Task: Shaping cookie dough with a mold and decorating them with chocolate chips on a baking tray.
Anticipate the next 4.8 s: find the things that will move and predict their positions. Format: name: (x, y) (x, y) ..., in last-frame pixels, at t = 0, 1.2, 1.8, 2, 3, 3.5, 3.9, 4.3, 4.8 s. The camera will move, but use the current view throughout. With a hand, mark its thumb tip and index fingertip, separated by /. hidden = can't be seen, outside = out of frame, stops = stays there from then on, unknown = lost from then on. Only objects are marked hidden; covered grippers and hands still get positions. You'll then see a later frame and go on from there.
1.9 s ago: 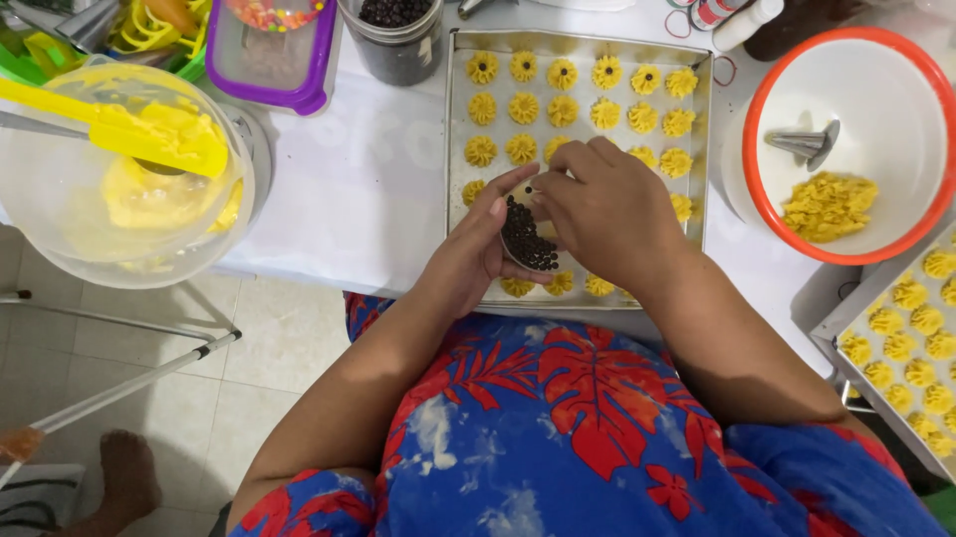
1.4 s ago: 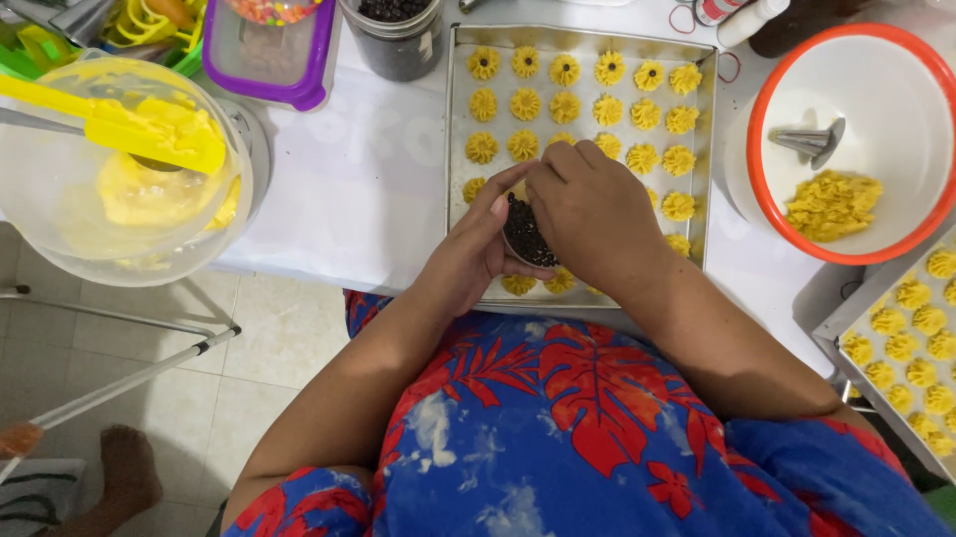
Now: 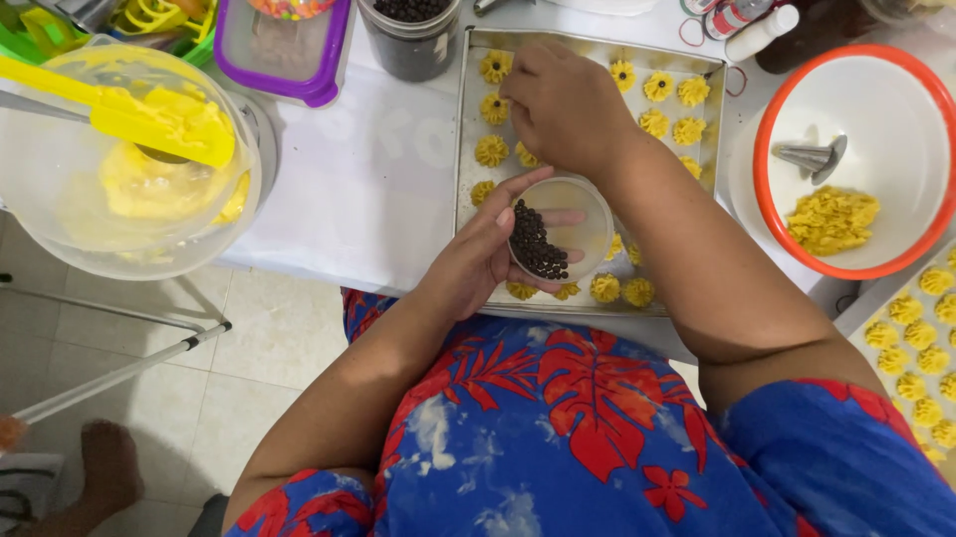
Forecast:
small clear cup of chocolate chips: (560, 230) (551, 232) (542, 239) (542, 239) (563, 236) (563, 235) (564, 235) (554, 236) (546, 245)
right hand: (516, 97)/(505, 94) (558, 195)/(546, 198) (536, 205)/(542, 210) (538, 213)/(543, 212) (546, 99)/(546, 100) (555, 98)/(547, 95) (559, 103)/(545, 97) (572, 190)/(549, 186) (551, 225)/(556, 227)

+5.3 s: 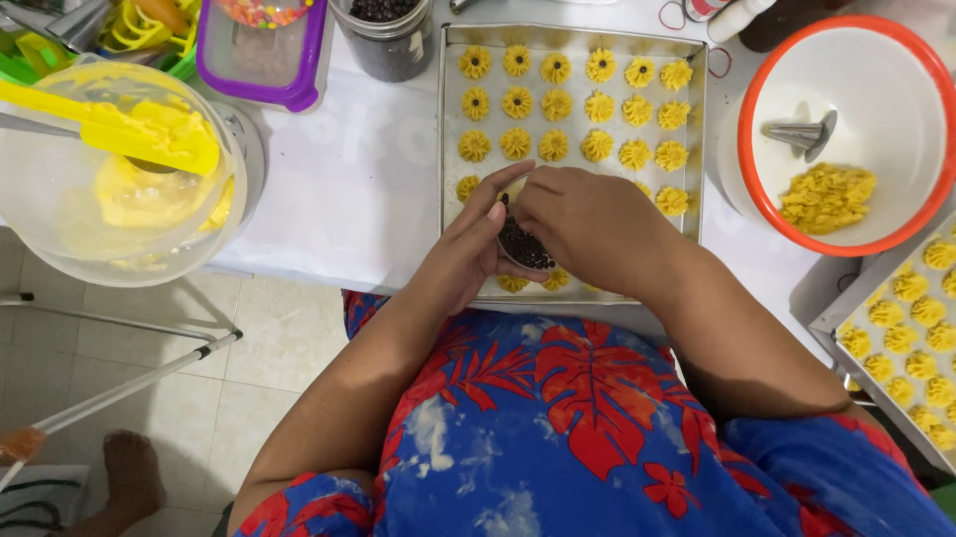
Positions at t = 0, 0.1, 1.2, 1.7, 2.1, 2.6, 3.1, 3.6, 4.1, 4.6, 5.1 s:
small clear cup of chocolate chips: (523, 236) (525, 235) (543, 219) (544, 221) (540, 223) (535, 232) (548, 221) stops
right hand: (527, 222)/(532, 218) (532, 210)/(533, 213) (583, 88)/(568, 84) (586, 91)/(568, 88) (566, 187)/(558, 179) (555, 232)/(538, 221) (645, 81)/(641, 81) (613, 98)/(607, 92) (618, 109)/(613, 93) (645, 106)/(623, 83) (670, 127)/(653, 116)

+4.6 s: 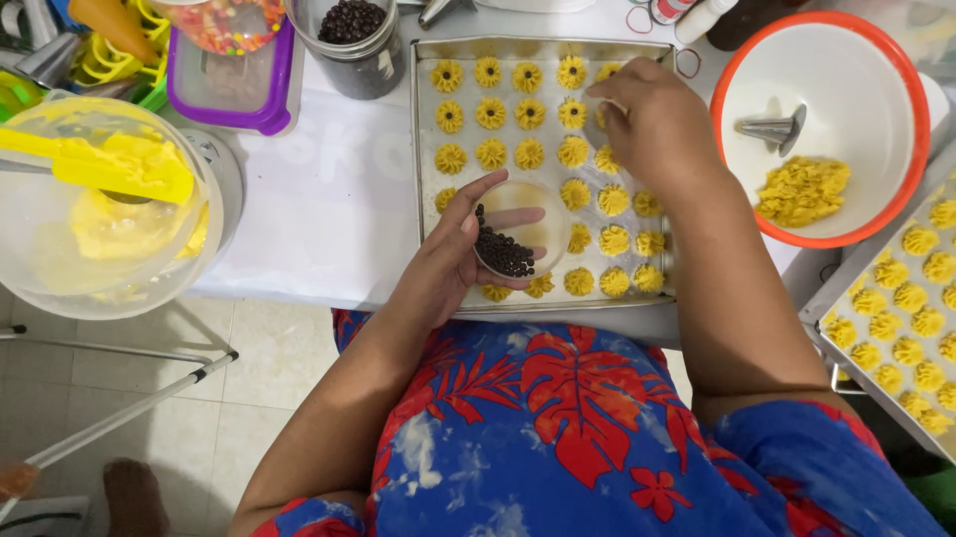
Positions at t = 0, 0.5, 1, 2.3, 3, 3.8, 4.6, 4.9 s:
small clear cup of chocolate chips: (521, 231) (522, 232) (517, 233) (505, 243) (511, 238) (506, 240) (519, 234) (519, 232)
right hand: (614, 112)/(591, 90) (639, 132)/(620, 122) (640, 150)/(625, 140) (512, 208)/(519, 208) (521, 198)/(525, 197) (504, 219)/(511, 215) (628, 108)/(623, 109) (627, 111)/(622, 112)

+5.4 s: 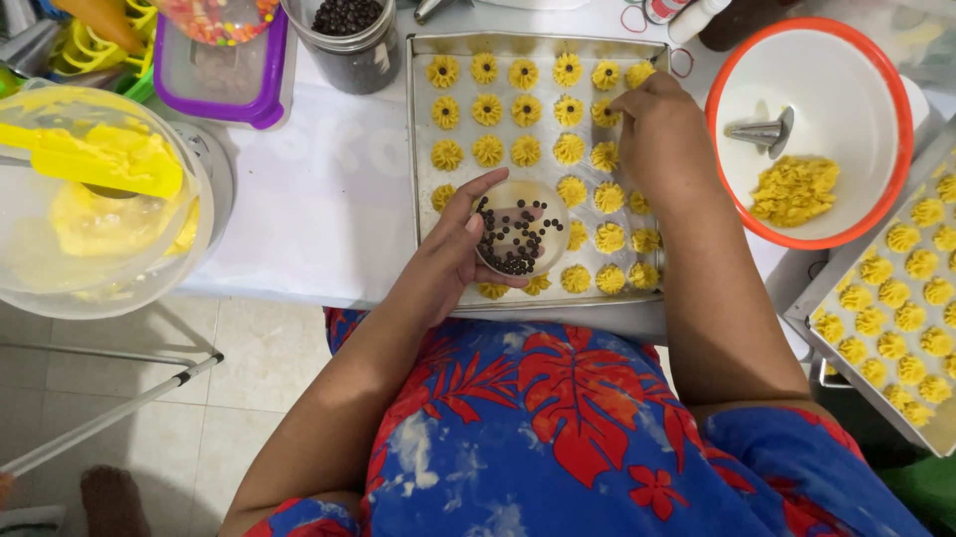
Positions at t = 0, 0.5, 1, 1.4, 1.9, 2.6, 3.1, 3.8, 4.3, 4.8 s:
right hand: (631, 113)/(616, 103) (549, 194)/(537, 194) (544, 198)/(530, 208) (675, 71)/(668, 66) (672, 54)/(664, 66) (659, 64)/(650, 65) (662, 60)/(648, 62) (532, 201)/(539, 203) (535, 207)/(531, 206) (539, 199)/(539, 209)

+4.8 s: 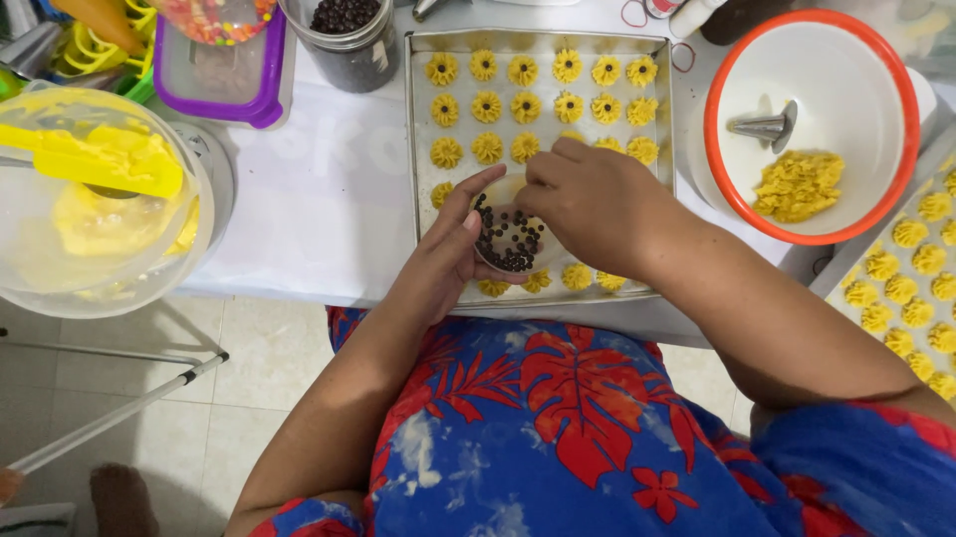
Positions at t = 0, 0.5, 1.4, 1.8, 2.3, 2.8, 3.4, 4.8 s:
right hand: (541, 195)/(542, 206) (552, 208)/(528, 200) (671, 98)/(665, 99) (663, 98)/(667, 107) (673, 113)/(653, 102) (614, 133)/(597, 119) (545, 195)/(549, 199) (621, 143)/(621, 144)

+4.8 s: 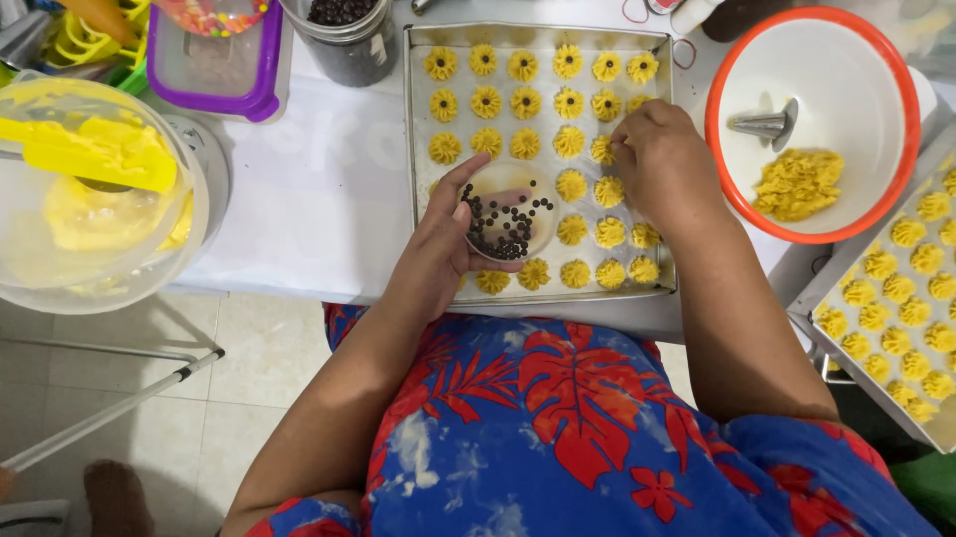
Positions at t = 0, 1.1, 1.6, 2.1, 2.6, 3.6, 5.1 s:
small clear cup of chocolate chips: (508, 213) (511, 214) (488, 192) (505, 136) (543, 178) (529, 180) (491, 133)
left hand: (468, 205)/(486, 156) (462, 203)/(486, 155) (433, 200)/(445, 146) (433, 137)/(465, 89) (495, 142)/(536, 117) (491, 144)/(526, 118) (432, 132)/(449, 84)
right hand: (619, 142)/(619, 143) (622, 157)/(613, 154) (714, 75)/(700, 71) (655, 29)/(642, 31) (565, 141)/(548, 150) (537, 152)/(496, 130) (604, 128)/(596, 131)

